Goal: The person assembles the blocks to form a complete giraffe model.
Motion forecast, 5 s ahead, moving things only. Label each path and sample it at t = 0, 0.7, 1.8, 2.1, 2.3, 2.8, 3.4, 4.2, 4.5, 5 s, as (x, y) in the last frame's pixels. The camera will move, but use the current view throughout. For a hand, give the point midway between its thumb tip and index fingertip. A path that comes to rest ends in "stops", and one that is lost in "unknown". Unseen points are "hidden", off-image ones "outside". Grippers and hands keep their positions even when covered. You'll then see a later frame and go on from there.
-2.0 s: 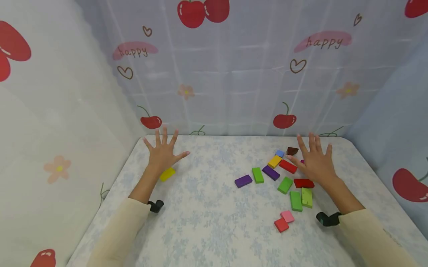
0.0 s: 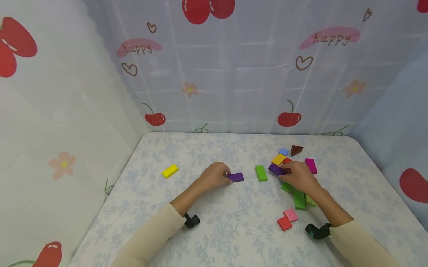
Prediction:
purple rectangular block: (235, 177) (214, 183) stops
purple rectangular block: (277, 170) (252, 184) (225, 199) (223, 198) (221, 196) (211, 191) stops
left hand: (233, 179) (213, 183) (209, 176) (209, 178) (209, 179) (210, 180) stops
right hand: (281, 172) (257, 187) (233, 199) (230, 204) (226, 202) (217, 198) (216, 198) (249, 164) (269, 156) (289, 161)

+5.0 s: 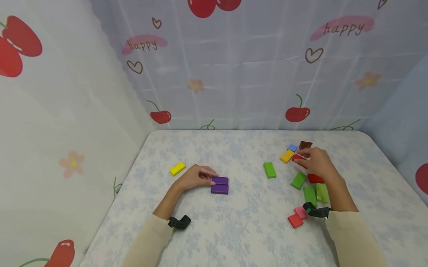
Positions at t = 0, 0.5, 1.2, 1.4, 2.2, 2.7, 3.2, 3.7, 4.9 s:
red rectangular block: (298, 159) (299, 159) (295, 156) (285, 156) (250, 176) (247, 183) (241, 183) (237, 183) (236, 182)
right hand: (298, 157) (301, 161) (298, 158) (288, 158) (252, 178) (254, 186) (249, 186) (244, 187) (252, 175)

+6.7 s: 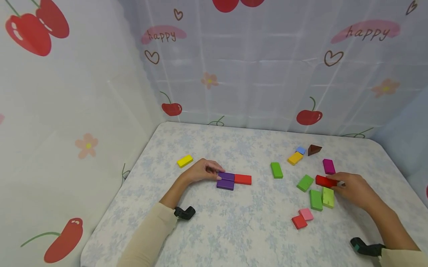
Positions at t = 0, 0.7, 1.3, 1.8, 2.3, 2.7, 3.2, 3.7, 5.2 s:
red rectangular block: (326, 182) (309, 177) (271, 188) (255, 196) (252, 196) (247, 193) (243, 189) stops
right hand: (331, 184) (315, 181) (277, 190) (259, 197) (259, 199) (255, 199) (250, 194) (249, 193) (273, 170)

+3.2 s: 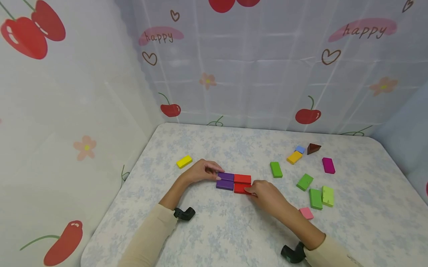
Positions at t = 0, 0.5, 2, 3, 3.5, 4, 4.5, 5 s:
green rectangular block: (276, 169) (276, 169) (276, 169) (272, 170) (256, 176) (234, 194) (222, 207) (223, 206)
right hand: (249, 194) (248, 192) (273, 170) (273, 172) (257, 178) (235, 196) (223, 209) (225, 209)

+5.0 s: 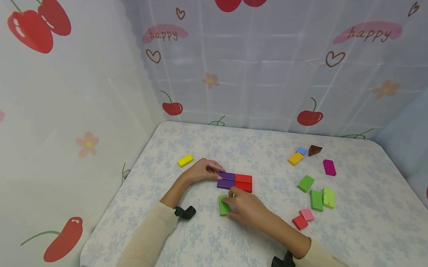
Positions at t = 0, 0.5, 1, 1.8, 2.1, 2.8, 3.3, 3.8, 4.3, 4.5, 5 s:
green rectangular block: (224, 205) (221, 200) (219, 196) stops
green rectangular block: (306, 183) (306, 183) (306, 183) (306, 183) (306, 183) (306, 183) (306, 184) (305, 184) (295, 184) (286, 186) (262, 202)
right hand: (226, 209) (224, 205) (222, 201) (231, 193) (253, 187) (296, 184) (305, 189) (309, 189) (298, 188) (289, 191) (267, 207)

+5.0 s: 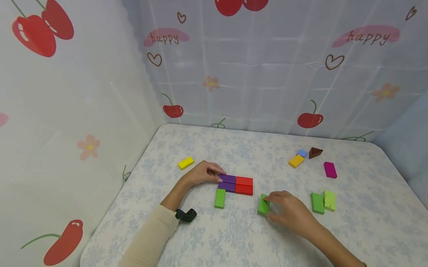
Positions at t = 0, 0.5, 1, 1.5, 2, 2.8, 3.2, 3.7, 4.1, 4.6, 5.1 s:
green rectangular block: (263, 205) (259, 209) (252, 207) (249, 205) stops
right hand: (268, 209) (263, 215) (257, 217) (253, 212) (252, 209) (252, 210) (252, 210) (251, 211) (264, 201) (295, 204) (301, 226)

